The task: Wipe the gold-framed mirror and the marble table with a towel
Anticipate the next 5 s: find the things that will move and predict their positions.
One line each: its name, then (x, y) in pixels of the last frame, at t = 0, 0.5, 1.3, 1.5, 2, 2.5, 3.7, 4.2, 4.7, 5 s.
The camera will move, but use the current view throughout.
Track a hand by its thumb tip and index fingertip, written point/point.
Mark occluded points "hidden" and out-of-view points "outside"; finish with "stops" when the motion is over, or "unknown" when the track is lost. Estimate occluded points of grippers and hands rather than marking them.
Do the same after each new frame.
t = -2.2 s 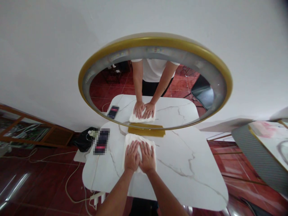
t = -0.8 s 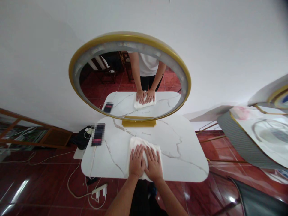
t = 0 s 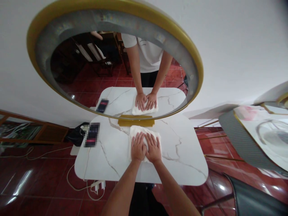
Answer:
white folded towel: (145, 143) (146, 148) (130, 159) (128, 154) (125, 145) (126, 146) (166, 149) (170, 134) (176, 126) (182, 124)
left hand: (143, 145)/(145, 134) (143, 150)/(146, 139) (126, 160)/(129, 149) (124, 155)/(127, 145) (122, 146)/(124, 136) (123, 148)/(125, 138) (164, 150)/(167, 139) (168, 133)/(169, 124) (175, 127)/(177, 118) (182, 127)/(186, 119)
right hand: (145, 146)/(146, 136) (146, 152)/(147, 141) (129, 163)/(130, 151) (127, 157)/(127, 146) (124, 147)/(125, 137) (126, 149)/(126, 139) (167, 152)/(168, 141) (171, 135)/(171, 125) (177, 128)/(178, 119) (181, 128)/(186, 120)

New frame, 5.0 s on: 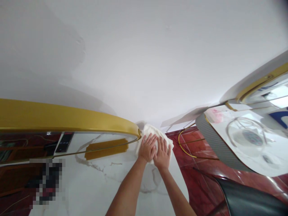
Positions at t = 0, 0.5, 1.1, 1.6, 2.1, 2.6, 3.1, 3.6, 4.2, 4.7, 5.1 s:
white folded towel: (155, 144) (163, 155) (168, 175) (144, 202) outside (72, 205) (73, 179) (74, 174) (73, 206) outside outside
left hand: (155, 147)/(158, 137) (163, 159)/(171, 150) (167, 179)/(178, 171) (143, 212)/(151, 195) outside/(91, 203) (71, 211)/(70, 192) (72, 178)/(67, 166) (72, 171)/(70, 159) (69, 206)/(67, 191) outside/(53, 215) outside/(76, 203)
right hand: (155, 148)/(159, 138) (161, 162)/(171, 153) (164, 183)/(177, 176) (142, 213)/(151, 199) outside/(90, 207) outside/(73, 199) (75, 188)/(76, 175) (77, 181)/(79, 169) (81, 211)/(80, 195) outside outside/(86, 208)

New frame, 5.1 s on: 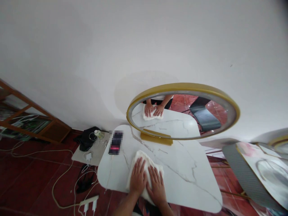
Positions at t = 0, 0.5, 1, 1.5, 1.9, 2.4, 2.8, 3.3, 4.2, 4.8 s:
white folded towel: (146, 174) (152, 166) (154, 156) (154, 155) (163, 171) (174, 178) (174, 162) (182, 171) (190, 156) (199, 154)
left hand: (142, 173)/(144, 162) (149, 164)/(152, 154) (151, 155)/(152, 146) (151, 156)/(153, 146) (159, 176)/(162, 162) (169, 182)/(173, 167) (171, 166)/(173, 154) (180, 176)/(180, 161) (189, 160)/(186, 147) (199, 165)/(194, 147)
right hand: (147, 182)/(147, 170) (153, 173)/(154, 161) (155, 163)/(156, 152) (155, 161)/(156, 150) (164, 179)/(165, 165) (175, 185)/(176, 170) (175, 168)/(176, 157) (184, 177)/(184, 165) (192, 160)/(193, 148) (200, 156)/(201, 146)

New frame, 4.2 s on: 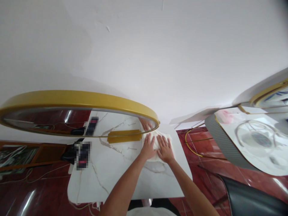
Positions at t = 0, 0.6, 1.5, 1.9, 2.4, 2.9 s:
white folded towel: (158, 145) (167, 140) (168, 169) (146, 177) (115, 180) (101, 156)
left hand: (157, 151)/(155, 137) (167, 152)/(163, 134) (165, 183)/(167, 164) (142, 188)/(144, 171) (109, 188)/(112, 174) (98, 158)/(99, 147)
right hand: (159, 149)/(158, 137) (169, 142)/(167, 132) (170, 175)/(171, 162) (150, 182)/(149, 169) (118, 187)/(116, 173) (101, 171)/(102, 156)

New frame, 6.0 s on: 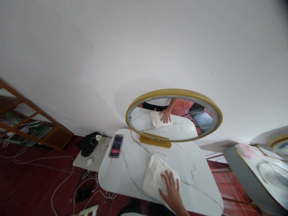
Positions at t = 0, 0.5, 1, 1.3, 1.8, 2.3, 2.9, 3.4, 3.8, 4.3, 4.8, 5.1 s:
white folded towel: (160, 178) (160, 179) (154, 177) (151, 176) (152, 159) (152, 182) (152, 167) (160, 163) (173, 184) (167, 167) (167, 165) (179, 174)
right hand: (161, 188)/(162, 175) (160, 187)/(161, 175) (152, 185)/(154, 172) (149, 186)/(150, 171) (151, 168)/(150, 156) (153, 190)/(151, 177) (154, 175)/(152, 164) (165, 170)/(162, 159) (178, 197)/(177, 183) (171, 175)/(169, 162) (173, 175)/(170, 162) (187, 190)/(184, 176)

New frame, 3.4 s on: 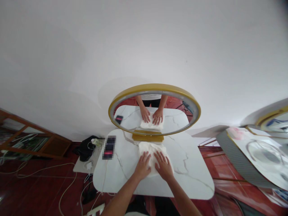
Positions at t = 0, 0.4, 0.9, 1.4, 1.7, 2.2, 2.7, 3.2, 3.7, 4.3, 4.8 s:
white folded towel: (153, 158) (166, 176) (160, 160) (160, 159) (172, 166) (183, 153) (182, 142) (193, 159) (197, 171) (153, 170) (130, 165)
left hand: (148, 169)/(151, 155) (158, 188)/(163, 171) (153, 171)/(158, 157) (153, 172)/(156, 157) (163, 180)/(167, 163) (177, 163)/(178, 151) (179, 152)/(177, 141) (190, 172)/(192, 159) (192, 185)/(195, 172) (145, 185)/(151, 171) (120, 174)/(125, 163)
right hand: (158, 163)/(155, 153) (172, 187)/(169, 174) (164, 167)/(162, 156) (166, 167)/(162, 155) (180, 179)/(176, 167) (190, 162)/(186, 153) (189, 149)/(186, 140) (202, 172)/(200, 161) (205, 187)/(204, 174) (160, 184)/(160, 169) (136, 183)/(134, 166)

